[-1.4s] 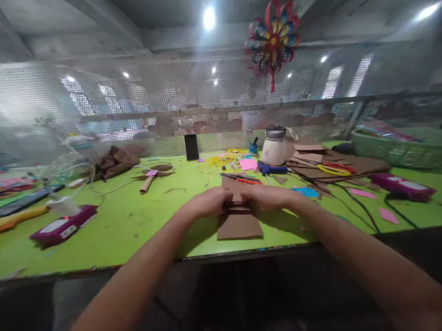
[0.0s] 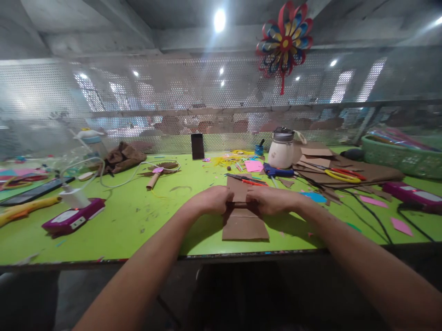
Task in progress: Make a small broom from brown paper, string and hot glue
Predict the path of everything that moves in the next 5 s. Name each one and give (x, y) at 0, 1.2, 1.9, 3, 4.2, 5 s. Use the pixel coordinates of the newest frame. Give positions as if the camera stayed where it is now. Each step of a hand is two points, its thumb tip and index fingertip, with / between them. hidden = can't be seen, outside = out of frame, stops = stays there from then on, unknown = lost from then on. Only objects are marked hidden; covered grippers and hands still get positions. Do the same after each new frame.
folded brown paper strip: (239, 203) (237, 187) (238, 185) (239, 186) (246, 178) (246, 181)
left hand: (222, 207)/(226, 208) (242, 194)/(237, 202) (240, 192)/(242, 198) (242, 195)/(241, 198) (240, 180)/(245, 187) (237, 182)/(236, 188)
right hand: (260, 208)/(253, 211) (243, 188)/(240, 188) (244, 186)/(247, 192) (245, 193)/(244, 199) (244, 189)/(240, 192) (253, 183)/(246, 182)

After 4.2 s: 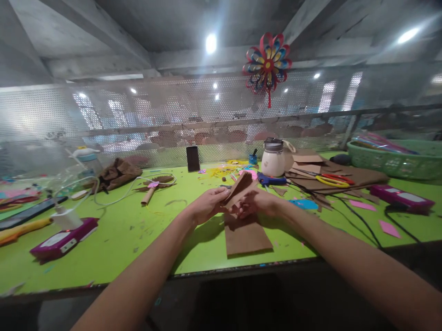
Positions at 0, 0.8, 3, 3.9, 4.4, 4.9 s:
folded brown paper strip: (239, 190) (240, 193) (241, 210) (241, 214) stops
left hand: (233, 192)/(238, 199) (231, 194)/(231, 200) (243, 219)/(246, 219) (237, 217)/(233, 220) (223, 222)/(230, 223) (237, 217)/(235, 220)
right hand: (238, 201)/(235, 204) (245, 195)/(240, 194) (245, 217)/(245, 220) (249, 217)/(253, 219) (262, 217)/(259, 220) unknown

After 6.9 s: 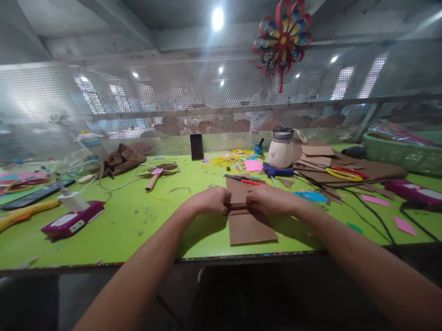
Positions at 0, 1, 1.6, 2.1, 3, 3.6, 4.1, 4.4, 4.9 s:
folded brown paper strip: (238, 207) (234, 188) (239, 189) (241, 188) (242, 184) (242, 186) (244, 186) (245, 186) (242, 186)
left hand: (223, 210)/(226, 211) (240, 192)/(239, 210) (244, 193)/(246, 199) (247, 192)/(248, 194) (246, 191)/(245, 189) (246, 193)/(246, 196) (244, 192)/(241, 200) (243, 191)/(236, 203) (249, 198)/(246, 204)
right hand: (252, 206)/(252, 209) (246, 195)/(244, 197) (247, 181)/(241, 190) (243, 183)/(249, 192) (246, 187)/(246, 184) (246, 181)/(247, 185) (250, 173)/(257, 181) (253, 170)/(258, 180) (245, 179)/(254, 188)

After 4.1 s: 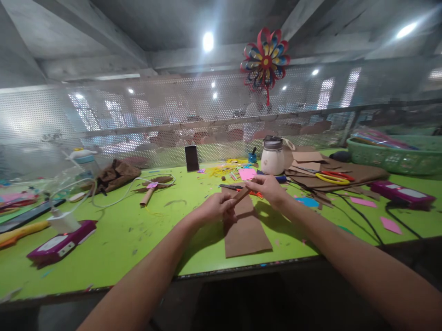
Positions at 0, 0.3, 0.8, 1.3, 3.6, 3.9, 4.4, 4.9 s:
folded brown paper strip: (239, 196) (240, 196) (236, 196) (235, 193) (205, 169) (196, 168) (202, 172) (202, 171)
scissors with yellow and red handles: (329, 177) (329, 177) (329, 177) (329, 177) (293, 194) (255, 198) stops
left hand: (239, 202)/(236, 210) (239, 202)/(232, 214) (244, 208)/(242, 214) (239, 203)/(243, 198) (208, 175)/(205, 168) (198, 172)/(195, 164) (204, 173)/(201, 164) (205, 175)/(204, 164)
right hand: (244, 184)/(251, 190) (246, 180)/(252, 189) (239, 190)/(248, 198) (249, 173)/(244, 194) (267, 198)/(263, 180) (247, 205)/(245, 185) (244, 209)/(242, 189) (244, 208)/(244, 188)

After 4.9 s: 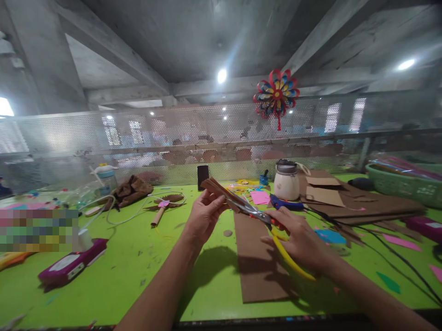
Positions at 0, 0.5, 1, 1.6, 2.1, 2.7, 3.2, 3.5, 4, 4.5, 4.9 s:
scissors with yellow and red handles: (274, 226) (274, 227) (274, 228) (275, 228) (275, 229) (278, 231) stops
left hand: (225, 199)/(223, 187) (226, 199)/(224, 188) (226, 199)/(224, 189) (227, 200)/(224, 191) (226, 200)/(223, 193) (227, 201)/(225, 193) (228, 202)/(226, 192) (228, 203)/(226, 193) stops
right hand: (265, 238)/(263, 215) (267, 239)/(264, 216) (267, 239)/(264, 215) (267, 241)/(264, 217) (267, 241)/(263, 217) (267, 241)/(263, 221) (268, 243)/(264, 221) stops

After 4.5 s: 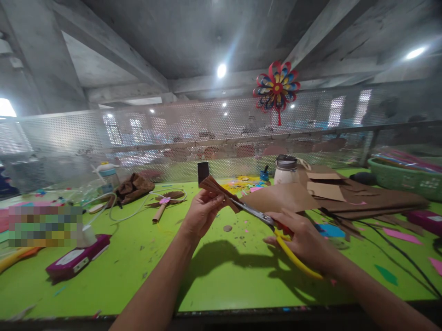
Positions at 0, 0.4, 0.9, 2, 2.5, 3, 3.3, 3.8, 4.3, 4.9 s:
folded brown paper strip: (220, 193) (221, 193) (223, 195) (228, 197) (229, 197) (233, 199) stops
left hand: (225, 198)/(222, 191) (225, 198)/(222, 192) (229, 200)/(226, 195) (231, 202)/(228, 193) (233, 203)/(229, 198) (237, 205)/(232, 199) (238, 205)/(233, 200) (240, 206)/(233, 201) (239, 205)/(233, 199) (242, 208)/(235, 199)

